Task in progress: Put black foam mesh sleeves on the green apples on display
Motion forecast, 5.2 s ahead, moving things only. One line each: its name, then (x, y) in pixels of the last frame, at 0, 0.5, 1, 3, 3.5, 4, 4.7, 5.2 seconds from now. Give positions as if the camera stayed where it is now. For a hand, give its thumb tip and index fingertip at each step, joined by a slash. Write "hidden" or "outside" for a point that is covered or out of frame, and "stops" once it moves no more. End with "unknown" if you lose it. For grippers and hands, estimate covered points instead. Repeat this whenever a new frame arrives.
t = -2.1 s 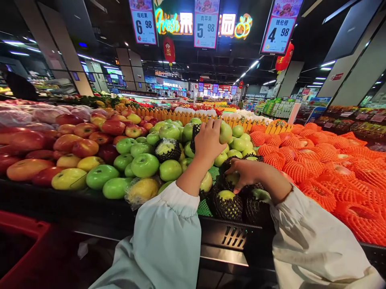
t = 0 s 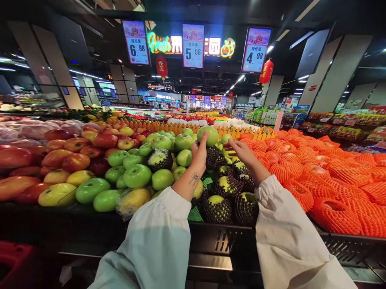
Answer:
green apple: (208, 136) (210, 138) (218, 145) (229, 163) (223, 153) (221, 152) (221, 152) (227, 148)
black foam mesh sleeve: (213, 157) (218, 158) (227, 157) (228, 166) (222, 158) (222, 155) (221, 152) (228, 148)
left hand: (207, 130)/(209, 135) (207, 131)/(210, 138) (219, 139)/(216, 144) (232, 151)/(237, 157) (220, 142)/(223, 145) (216, 138)/(221, 145) (214, 141)/(205, 137) (214, 142)/(215, 150)
right hand: (227, 142)/(223, 149) (227, 155)/(227, 150) unknown

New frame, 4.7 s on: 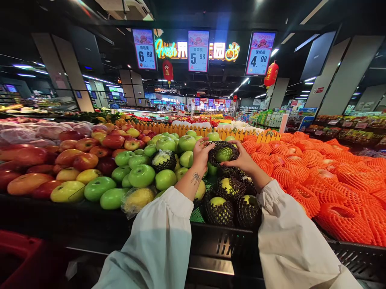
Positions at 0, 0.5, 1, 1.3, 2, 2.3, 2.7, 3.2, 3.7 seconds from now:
green apple: (224, 154) (230, 150) (223, 158) (219, 153) (222, 151) (218, 149) (225, 151) (226, 150) (216, 161)
black foam mesh sleeve: (223, 154) (231, 150) (223, 158) (219, 153) (224, 153) (218, 150) (225, 151) (225, 150) (216, 161)
left hand: (217, 143)/(207, 139) (217, 143)/(218, 152) (230, 153)/(228, 153) (226, 146)/(222, 145) (231, 161)/(216, 145) (225, 160)/(210, 144) (226, 166)/(223, 144) (213, 157)/(226, 142) (202, 174)/(202, 164)
right hand: (221, 165)/(228, 144) (223, 159)/(232, 141) (220, 170)/(220, 146) (233, 141)/(228, 146) (233, 143)/(236, 146) (225, 151)/(224, 144) (218, 167)/(222, 141) (220, 157)/(225, 141) (213, 172)/(211, 153)

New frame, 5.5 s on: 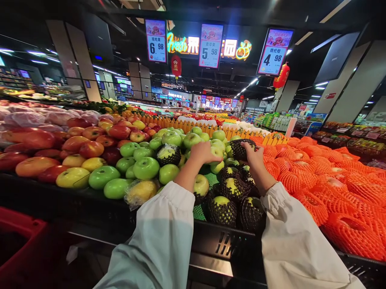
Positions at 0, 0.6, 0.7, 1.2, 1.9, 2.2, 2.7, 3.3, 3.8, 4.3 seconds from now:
green apple: (241, 149) (236, 148) (229, 155) (213, 168) (211, 173) (211, 175) (214, 177) stops
black foam mesh sleeve: (241, 149) (236, 148) (227, 155) (212, 170) (210, 175) (210, 177) (213, 178) stops
green apple: hidden hidden hidden (216, 146) (215, 146) (215, 146) (218, 150) (225, 153) (231, 155) (231, 156)
left hand: (222, 160)/(209, 151) (220, 155)/(207, 151) (215, 148)/(206, 148) (219, 142)/(204, 142) (219, 141)/(204, 142) (220, 141)/(205, 143) (223, 141)/(209, 150) (226, 145)/(217, 153) (196, 150)/(195, 144) (209, 150)/(204, 136)
right hand: (241, 143)/(252, 145) (233, 148)/(238, 141) (227, 161)/(229, 146) (212, 182)/(211, 161) unknown

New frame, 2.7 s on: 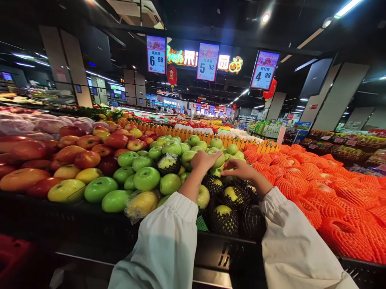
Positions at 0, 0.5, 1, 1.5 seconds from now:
green apple: (217, 158) (224, 162) (230, 163) (229, 164)
left hand: (223, 150)/(208, 158) (226, 154)/(216, 161) (196, 159)/(194, 152) (208, 159)/(204, 145)
right hand: (219, 176)/(222, 169) (218, 170)/(224, 155) (225, 170)/(234, 158) (223, 170)/(233, 160)

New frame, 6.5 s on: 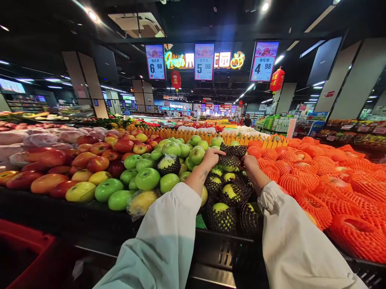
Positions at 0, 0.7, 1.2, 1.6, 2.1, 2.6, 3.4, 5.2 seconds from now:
green apple: (229, 162) (230, 162) (231, 161) (229, 163) (231, 162) (230, 161) (231, 155) (230, 154)
left hand: (219, 157)/(225, 155) (216, 167)/(219, 161) (218, 169)/(221, 161) (219, 168)/(222, 160) (222, 164)/(226, 159) unknown
right hand: (238, 158)/(241, 157) (234, 168)/(237, 165) (242, 163)/(241, 155) (232, 152)/(227, 149) (244, 155)/(245, 158) (234, 160)/(237, 157) (228, 162)/(236, 138) (220, 160)/(229, 148)

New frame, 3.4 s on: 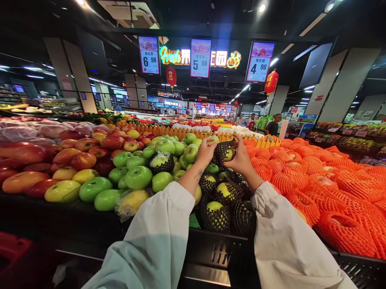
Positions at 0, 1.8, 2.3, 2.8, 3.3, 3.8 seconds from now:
green apple: (226, 153) (225, 152) (231, 149) (232, 155) (233, 159) (232, 161)
black foam mesh sleeve: (224, 153) (224, 153) (231, 149) (232, 155) (232, 160) (230, 161)
left hand: (215, 142)/(214, 142) (220, 140)/(222, 151) (224, 148)/(222, 147) (218, 143)/(218, 146) (217, 143)/(218, 147) (219, 144)/(221, 149)
right hand: (223, 161)/(231, 136) (214, 159)/(224, 147) unknown

